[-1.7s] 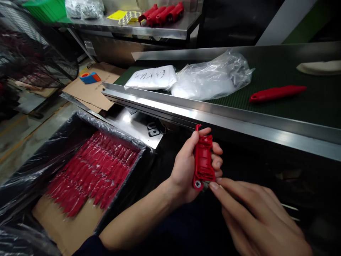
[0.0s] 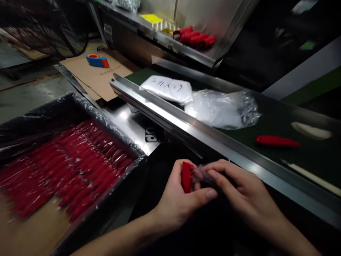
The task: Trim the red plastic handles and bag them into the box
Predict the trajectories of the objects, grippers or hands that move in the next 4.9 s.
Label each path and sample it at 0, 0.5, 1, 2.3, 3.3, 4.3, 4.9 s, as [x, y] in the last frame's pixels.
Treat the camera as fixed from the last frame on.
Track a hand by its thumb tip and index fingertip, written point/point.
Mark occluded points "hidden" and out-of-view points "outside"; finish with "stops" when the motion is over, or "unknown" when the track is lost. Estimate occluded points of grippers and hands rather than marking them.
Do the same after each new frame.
red plastic handle: [186, 178] [180, 202] [183, 207] [233, 204] [211, 212] [233, 221] [210, 212]
small clear plastic bag: [201, 174] [201, 195] [199, 204] [197, 199] [205, 200] [213, 203] [208, 197]
left hand: [215, 190]/[195, 175] [200, 192]/[186, 178] [202, 198]/[192, 187] [191, 184]/[187, 181] [199, 186]/[198, 188] [197, 183]/[194, 186] [203, 195]/[202, 197]
right hand: [213, 173]/[206, 172] [211, 204]/[209, 203] [206, 212]/[207, 214] [253, 234]/[252, 222] [223, 244]/[220, 233] outside/[248, 253] [231, 247]/[219, 233]

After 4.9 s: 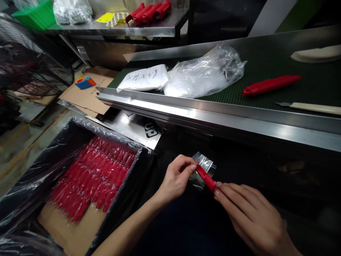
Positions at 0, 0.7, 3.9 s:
red plastic handle: [207, 179] [206, 169] hidden
red plastic handle: [271, 85] [271, 85] [197, 124]
left hand: [196, 166]/[197, 168] [202, 180]/[205, 183] [177, 154]/[186, 132]
right hand: [232, 204]/[216, 195] [223, 188]/[223, 182] [247, 139]/[213, 125]

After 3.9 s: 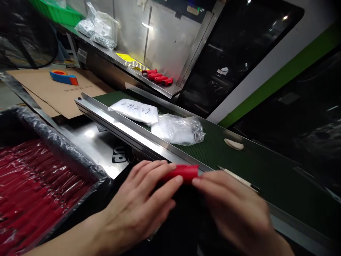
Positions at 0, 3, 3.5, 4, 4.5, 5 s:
red plastic handle: [180, 174] [157, 223] [170, 219] [173, 226] [180, 230] [182, 223]
small clear plastic bag: hidden [177, 221] [184, 225] [190, 227] [177, 243] [174, 206]
left hand: [160, 196]/[177, 181] [169, 239]/[167, 215] [178, 246]/[176, 211] [175, 246]/[181, 210] [168, 235]/[181, 206] [161, 201]/[157, 202]

